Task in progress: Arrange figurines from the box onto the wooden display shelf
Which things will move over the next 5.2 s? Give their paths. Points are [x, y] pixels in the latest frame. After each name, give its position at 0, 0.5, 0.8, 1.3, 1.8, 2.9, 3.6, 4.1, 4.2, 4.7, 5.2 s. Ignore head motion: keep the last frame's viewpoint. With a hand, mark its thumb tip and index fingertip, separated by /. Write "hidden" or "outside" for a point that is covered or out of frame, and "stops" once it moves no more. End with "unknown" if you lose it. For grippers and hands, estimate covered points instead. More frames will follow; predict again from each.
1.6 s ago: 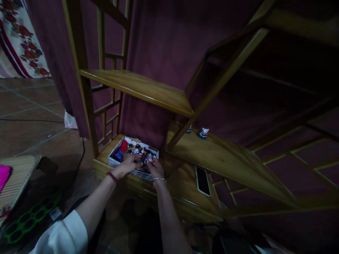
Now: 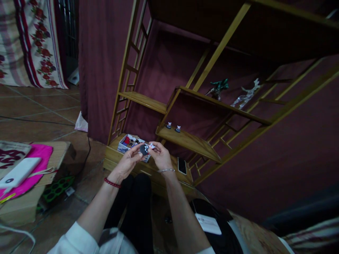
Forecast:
left hand: [144, 154]/[145, 144] [144, 154]/[146, 146] [142, 153]/[145, 148] [141, 152]/[145, 150] [140, 152]/[145, 152] [139, 152]/[143, 153] [141, 153]/[145, 150] [139, 152]/[143, 152] stops
right hand: [147, 150]/[149, 145] [148, 149]/[148, 144] [147, 150]/[147, 145] [146, 150]/[145, 145] [145, 150]/[143, 145] stops

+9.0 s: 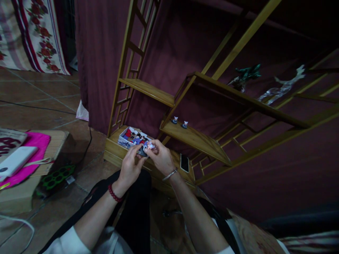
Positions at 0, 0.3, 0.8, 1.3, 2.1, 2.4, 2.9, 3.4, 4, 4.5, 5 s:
small white cat figurine on a dark round base: [147, 148] [147, 148] [148, 150] [149, 153] [147, 154] [148, 155] [148, 155] [149, 154] [150, 156] [150, 154] [155, 153]
left hand: [146, 159]/[144, 145] [148, 157]/[144, 144] [146, 157]/[145, 148] [145, 154]/[149, 157] [141, 151]/[149, 157] [141, 152]/[149, 157] [144, 156]/[149, 155] [145, 157]/[148, 153] [147, 157]/[151, 153] [148, 156]/[151, 152] [153, 154]/[155, 150]
right hand: [146, 150]/[147, 146] [147, 150]/[147, 146] [148, 152]/[146, 148] [150, 154]/[147, 151] [148, 156]/[146, 152] [148, 156]/[146, 151] [148, 156]/[147, 151] [149, 155]/[146, 150] [149, 156]/[147, 151] [151, 157]/[148, 146] [155, 154]/[153, 149]

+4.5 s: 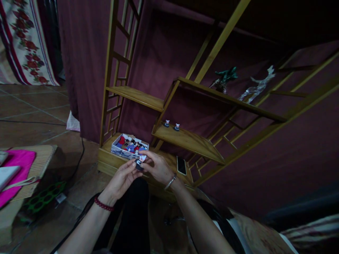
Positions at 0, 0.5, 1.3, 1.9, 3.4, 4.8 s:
small white cat figurine on a dark round base: [141, 162] [146, 160] [157, 146] [167, 140] [191, 138] [193, 134]
left hand: [138, 164]/[141, 160] [144, 161]/[146, 157] [155, 148]/[156, 147] [164, 142]/[164, 139] [185, 141]/[189, 138] [195, 141]/[193, 136]
right hand: [142, 165]/[138, 154] [145, 161]/[143, 156] [158, 153]/[157, 141] [165, 146]/[166, 136] [189, 142]/[191, 136] [192, 137]/[196, 132]

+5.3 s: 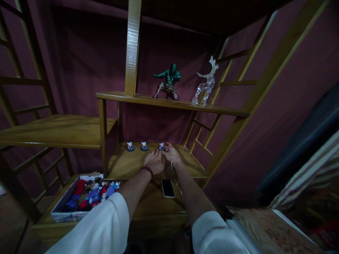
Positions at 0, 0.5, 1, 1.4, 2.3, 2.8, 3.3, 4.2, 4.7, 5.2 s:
left hand: [164, 160]/[161, 151] [164, 159]/[160, 151] [164, 159]/[160, 151] [163, 160]/[160, 154] [152, 157]/[150, 148] [152, 155]/[150, 150] [153, 155]/[152, 151] [152, 158]/[152, 152] [140, 161]/[140, 155] [139, 156]/[137, 148]

